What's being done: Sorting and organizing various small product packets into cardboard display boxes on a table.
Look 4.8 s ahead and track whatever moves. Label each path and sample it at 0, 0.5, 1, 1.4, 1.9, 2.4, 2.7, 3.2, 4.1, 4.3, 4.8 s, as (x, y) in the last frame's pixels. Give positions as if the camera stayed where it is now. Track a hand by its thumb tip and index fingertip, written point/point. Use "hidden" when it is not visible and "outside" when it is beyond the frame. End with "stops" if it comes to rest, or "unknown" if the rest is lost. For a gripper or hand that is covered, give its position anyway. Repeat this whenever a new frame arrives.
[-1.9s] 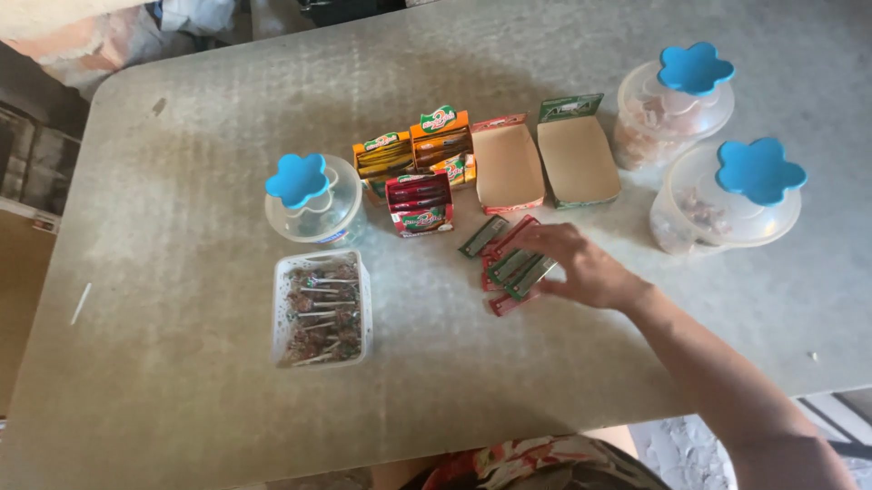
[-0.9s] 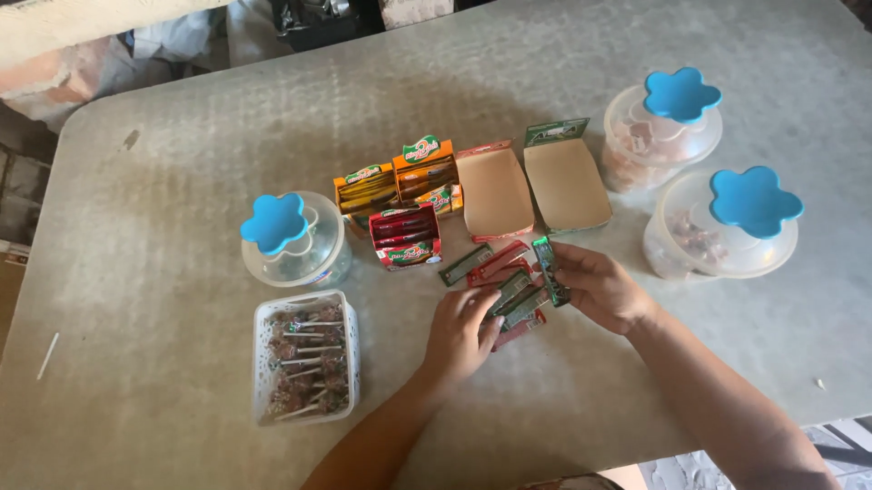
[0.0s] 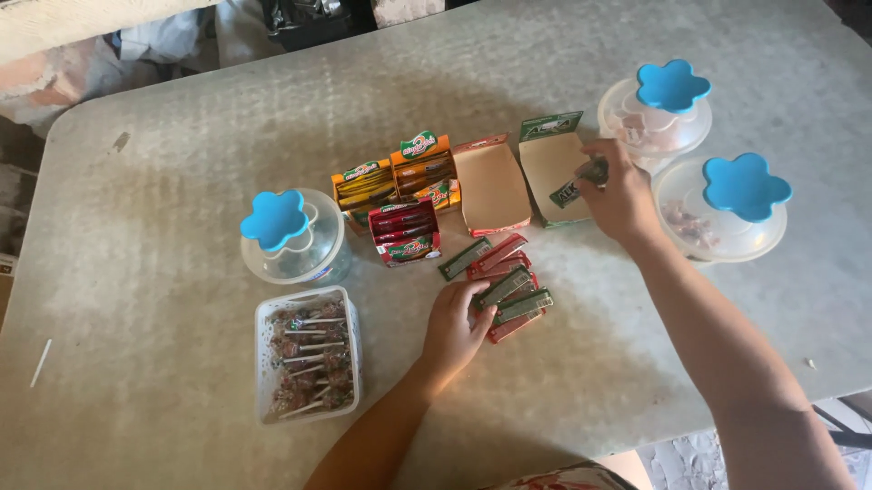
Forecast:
green ALKA packet: (578, 184) (559, 207) (555, 216) (550, 219) (569, 211) stops
green ALKA packet: (503, 287) (501, 288) (503, 288) (505, 288) (501, 281) (507, 254) (549, 185) (551, 201) (551, 203) (561, 199) (561, 199)
green ALKA packet: (523, 306) (523, 306) (523, 306) (523, 306) (523, 306) (523, 306) (523, 306) (523, 306) (529, 302) (521, 290) (508, 248)
left hand: (493, 306)/(486, 282) (491, 306)/(485, 283) (491, 307)/(486, 284) (489, 302)/(481, 280) (472, 290)/(478, 286) (491, 299)/(488, 290) (491, 301)/(497, 293) (489, 300)/(497, 289) (517, 315)/(518, 299) (509, 302)/(507, 285) (489, 261)/(485, 256)
right hand: (580, 183)/(586, 151) (574, 195)/(574, 170) (563, 252)/(557, 189) (560, 231)/(554, 199) (504, 282)/(493, 256) (514, 248)/(507, 230) (568, 175)/(563, 176) (567, 191)/(559, 190) (561, 234)/(553, 198) (555, 246)/(541, 200) (528, 271)/(515, 215)

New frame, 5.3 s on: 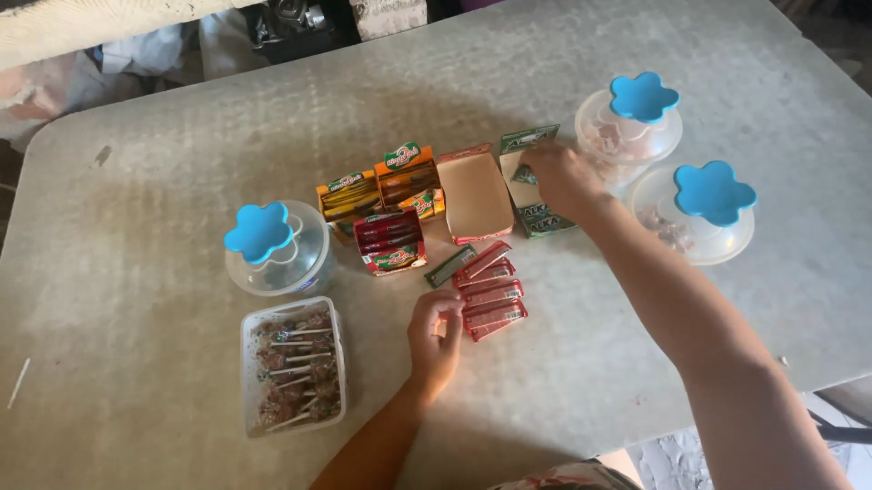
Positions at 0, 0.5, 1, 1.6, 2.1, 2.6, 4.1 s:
green ALKA packet: (529, 174) (527, 197) (538, 192) stops
green ALKA packet: (450, 267) (450, 267) (458, 263) (468, 265) (525, 166) (523, 175) (523, 175)
red ALKA packet: (488, 278) (488, 278) (488, 278) (488, 278) (488, 278) (488, 278) (482, 253)
left hand: (454, 307)/(460, 303) (465, 312)/(473, 314) (445, 291)/(451, 275) (456, 294)/(452, 286) (474, 307)/(477, 300) (477, 310)/(482, 303) (472, 276)/(471, 267)
right hand: (536, 163)/(522, 157) (540, 185)/(524, 179) (555, 208)/(545, 200) (491, 281)/(482, 259) (542, 155)/(535, 154) (537, 160)/(543, 175) (490, 259)/(481, 246)

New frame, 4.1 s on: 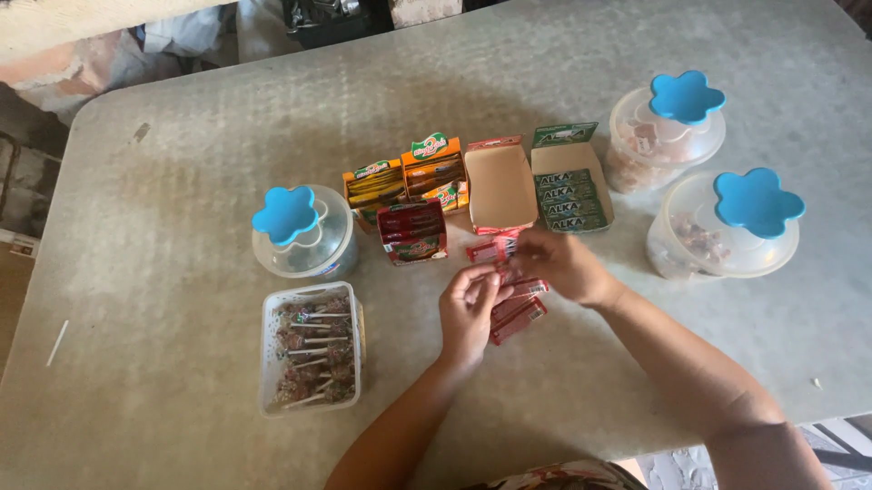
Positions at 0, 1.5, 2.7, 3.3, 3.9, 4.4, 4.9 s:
red ALKA packet: (507, 255) (504, 230) stops
red ALKA packet: (484, 250) (505, 242) (496, 217) stops
red ALKA packet: (486, 259) (486, 259) (486, 259) (503, 252) (487, 234) (487, 201) (497, 205)
red ALKA packet: (513, 267) (513, 267) (513, 267) (513, 267) (513, 267) (513, 267) (493, 251)
left hand: (494, 276)/(494, 267) (487, 261)/(486, 255) (496, 268)/(497, 243) (517, 288)/(512, 275) (485, 249)/(481, 240) (501, 269)/(501, 243) (485, 259)/(480, 242)
right hand: (513, 261)/(505, 246) (534, 218)/(529, 208) (512, 204)/(508, 203) (544, 199)/(538, 191) (497, 239)/(490, 224) (500, 194)/(496, 193) (507, 187)/(506, 182)

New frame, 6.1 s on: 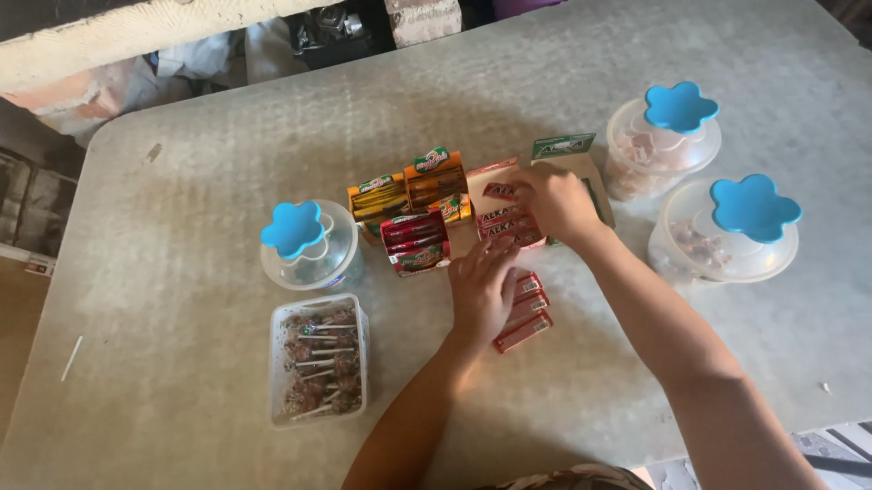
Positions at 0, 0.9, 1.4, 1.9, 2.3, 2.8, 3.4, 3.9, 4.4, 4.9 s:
red ALKA packet: (526, 284) (526, 284) (520, 286) (510, 255) (496, 256) (541, 179) (494, 186) stops
red ALKA packet: (527, 306) (527, 306) (527, 306) (527, 306) (527, 306) (527, 306) (527, 306) (527, 306) (528, 309) (514, 278)
left hand: (514, 264)/(517, 248) (525, 276)/(525, 263) (526, 300)/(521, 273) (519, 282)/(514, 287) (505, 268)/(523, 276) (523, 276)/(517, 249) (521, 281)/(516, 250) (521, 282)/(517, 254) (522, 338)/(518, 305) (523, 290)/(515, 277)
right hand: (511, 193)/(512, 183) (506, 184)/(496, 172) (542, 184)/(538, 170) (501, 224)/(481, 226) (503, 252)/(481, 217) (529, 187)/(526, 174) (518, 175)/(509, 174) (524, 175)/(515, 174) (570, 176)/(566, 159) (539, 213)/(529, 186)

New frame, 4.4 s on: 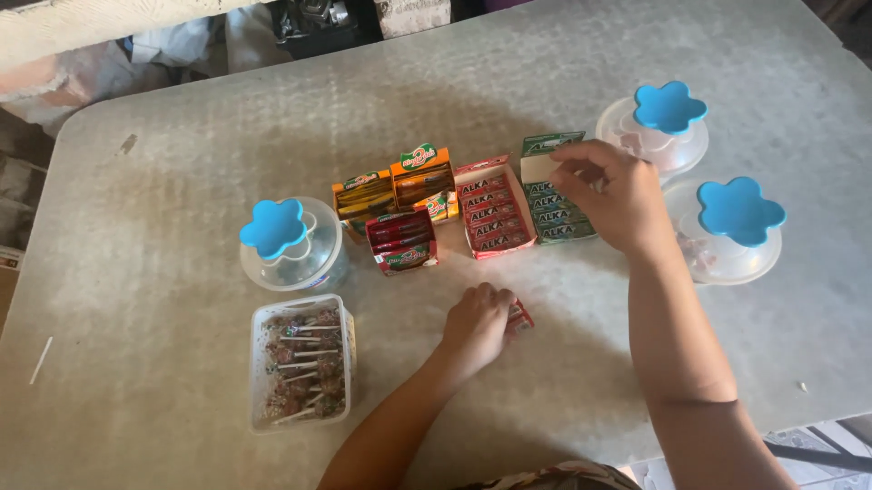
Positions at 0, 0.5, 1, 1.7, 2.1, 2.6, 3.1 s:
red ALKA packet: (515, 312) (500, 281) (476, 244) (484, 227) (493, 224) stops
red ALKA packet: (522, 324) (522, 324) (522, 324) (522, 324) (515, 298) hidden (487, 204)
left hand: (509, 338)/(505, 304) (510, 289)/(502, 276) (487, 246)/(469, 241) (493, 277)/(483, 245) (509, 309)/(506, 290) (466, 243)/(457, 218) (485, 267)/(485, 246)
right hand: (559, 175)/(555, 157) (526, 213)/(517, 185) (489, 246)/(475, 227) (495, 222)/(491, 217) (509, 200)/(506, 181) (491, 245)/(477, 216) (508, 198)/(504, 191)

